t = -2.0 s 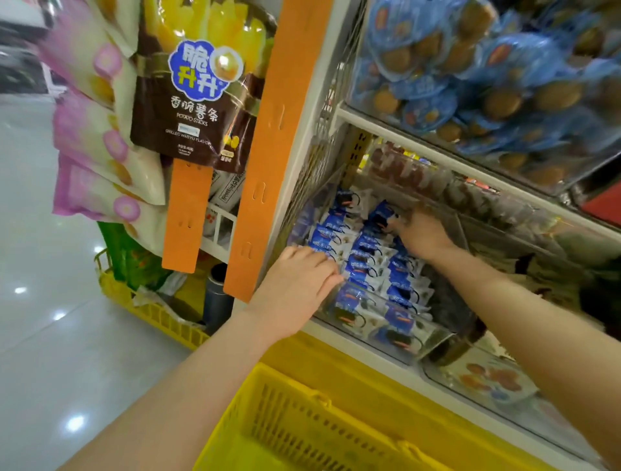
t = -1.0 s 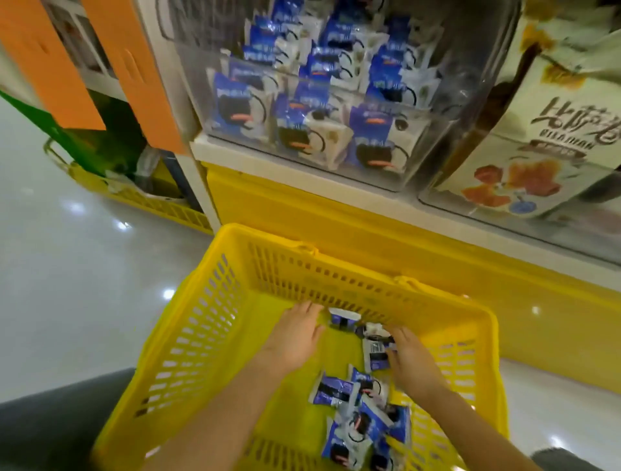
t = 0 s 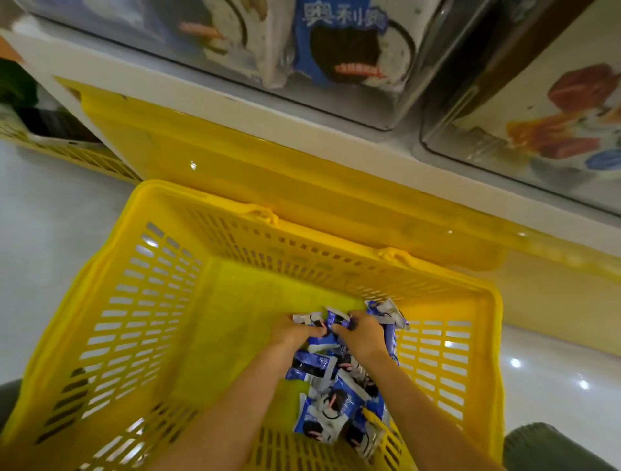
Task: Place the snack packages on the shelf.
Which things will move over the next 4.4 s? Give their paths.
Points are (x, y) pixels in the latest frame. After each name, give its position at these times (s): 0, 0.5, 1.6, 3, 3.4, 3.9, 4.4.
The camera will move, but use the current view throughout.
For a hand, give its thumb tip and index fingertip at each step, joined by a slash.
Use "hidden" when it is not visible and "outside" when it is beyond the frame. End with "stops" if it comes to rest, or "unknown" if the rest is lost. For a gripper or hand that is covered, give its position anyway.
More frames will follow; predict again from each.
blue and white Oreo packet: (338, 320) (324, 313) (308, 454) outside outside outside outside
blue and white Oreo packet: (310, 322) (304, 347) (187, 407) hidden hidden hidden hidden
left hand: (326, 330)/(306, 323) (302, 310)/(311, 322) (282, 348)/(269, 273) unknown
right hand: (332, 324)/(347, 328) (321, 321)/(338, 309) (338, 456)/(351, 391) outside outside unknown

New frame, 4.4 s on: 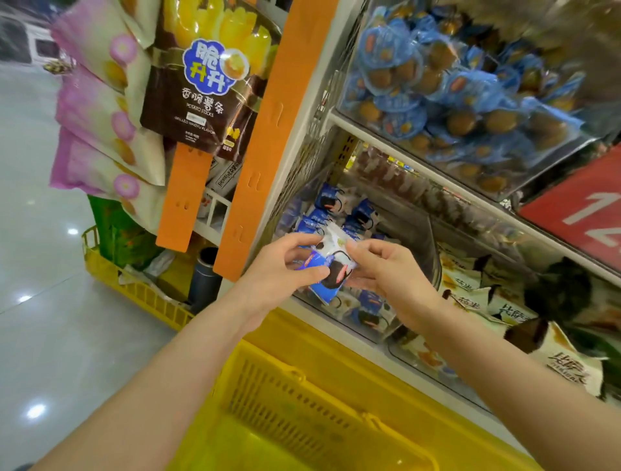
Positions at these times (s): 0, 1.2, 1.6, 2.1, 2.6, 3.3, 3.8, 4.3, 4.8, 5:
blue and white Oreo packet: (330, 262) (331, 203) stops
blue and white Oreo packet: hidden hidden hidden hidden outside outside outside outside (356, 450) (367, 435)
blue and white Oreo packet: outside outside outside outside outside outside outside outside (350, 441) (358, 416)
left hand: (328, 265)/(325, 233) (315, 251)/(310, 260) (315, 253)/(312, 261) (314, 262)/(317, 248) (323, 404)/(325, 398) outside outside (317, 454)/(322, 467) (348, 439)/(354, 424) (360, 405)/(363, 393)
right hand: (344, 242)/(338, 258) (326, 205)/(343, 210) (330, 207)/(337, 214) (357, 309)/(354, 278) (385, 427)/(379, 422) outside outside outside/(325, 468) (357, 468)/(358, 444) (370, 446)/(366, 429)

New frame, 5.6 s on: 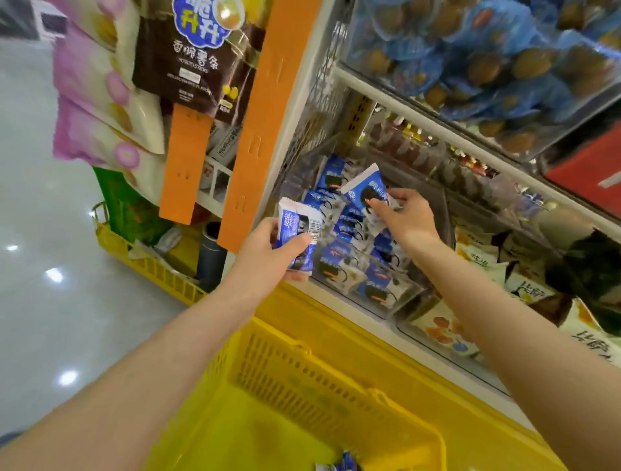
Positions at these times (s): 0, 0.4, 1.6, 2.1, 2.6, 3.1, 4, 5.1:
blue and white Oreo packet: (368, 192) (334, 179) stops
blue and white Oreo packet: (298, 236) (280, 224) (448, 394) (426, 284) (380, 191) (373, 189) (378, 197) (378, 197)
left hand: (307, 230)/(302, 220) (293, 218)/(289, 214) (416, 380)/(405, 345) (391, 269)/(393, 244) (337, 233)/(334, 232) (332, 230)/(333, 236) (333, 268)/(335, 232) (193, 375)/(180, 389)
right hand: (372, 192)/(389, 186) (331, 182)/(345, 174) (441, 378)/(436, 338) (424, 283)/(419, 266) (383, 190)/(389, 197) (383, 186)/(393, 177) (358, 300)/(362, 262) outside

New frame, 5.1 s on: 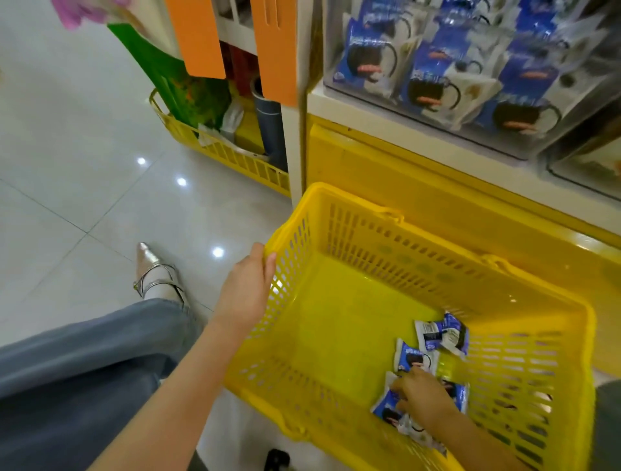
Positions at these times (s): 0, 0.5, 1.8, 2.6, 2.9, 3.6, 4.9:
blue and white Oreo packet: (412, 408) (411, 410) (342, 349) (376, 316) (370, 225) (293, 53) (397, 65)
blue and white Oreo packet: hidden hidden (406, 406) (414, 350) (429, 249) outside outside
left hand: (274, 249)/(265, 261) (264, 271)/(257, 276) (355, 347)/(355, 337) (400, 318)/(397, 303) (399, 219)/(395, 198) (294, 16)/(291, 26) (367, 63)/(365, 22)
right hand: (396, 398)/(397, 404) (390, 393)/(389, 406) (409, 405)/(409, 400) (419, 301)/(417, 311) (431, 280)/(425, 263) outside (414, 107)/(401, 94)

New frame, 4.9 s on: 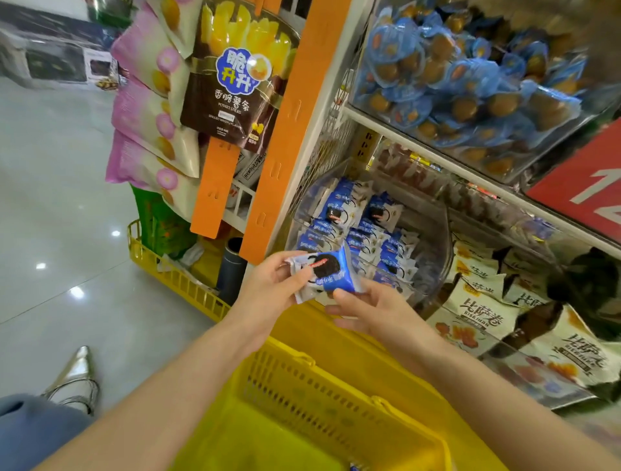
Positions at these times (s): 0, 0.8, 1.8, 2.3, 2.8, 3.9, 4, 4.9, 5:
blue and white Oreo packet: (325, 273) (385, 219) stops
blue and white Oreo packet: outside outside outside outside outside (298, 461) (294, 462) outside outside
left hand: (312, 269)/(313, 252) (342, 242)/(341, 239) (338, 261)/(344, 237) (278, 376)/(278, 354) (218, 373)/(213, 374) (297, 454)/(290, 452) (295, 450)/(289, 448) (280, 458)/(282, 465) (274, 462)/(277, 469)
right hand: (331, 293)/(326, 285) (388, 211)/(398, 206) (364, 281)/(369, 245) (363, 436)/(365, 415) outside (303, 469)/(295, 458) outside/(299, 463) outside outside

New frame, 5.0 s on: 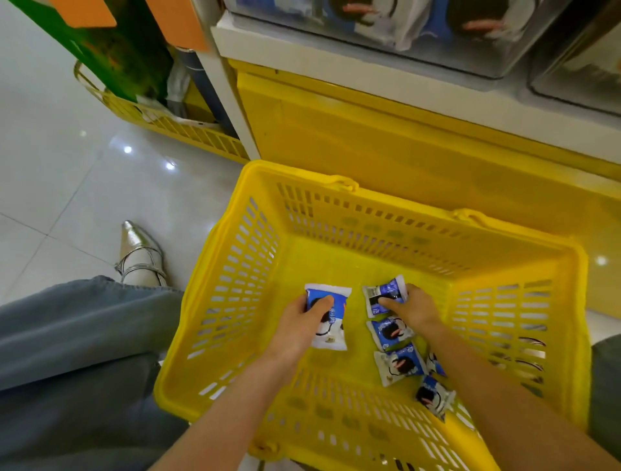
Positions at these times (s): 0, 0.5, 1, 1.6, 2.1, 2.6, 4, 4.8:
blue and white Oreo packet: (327, 316) (321, 315) (280, 310) (206, 230) hidden hidden hidden hidden
blue and white Oreo packet: (385, 295) (334, 287) (330, 298) (307, 271) outside outside outside hidden
left hand: (330, 297)/(334, 303) (307, 276)/(331, 288) (331, 276)/(328, 252) (344, 264)/(303, 192) outside outside outside outside
right hand: (379, 297)/(394, 302) (345, 296)/(338, 273) (373, 300)/(370, 259) (312, 256)/(330, 212) outside outside outside outside

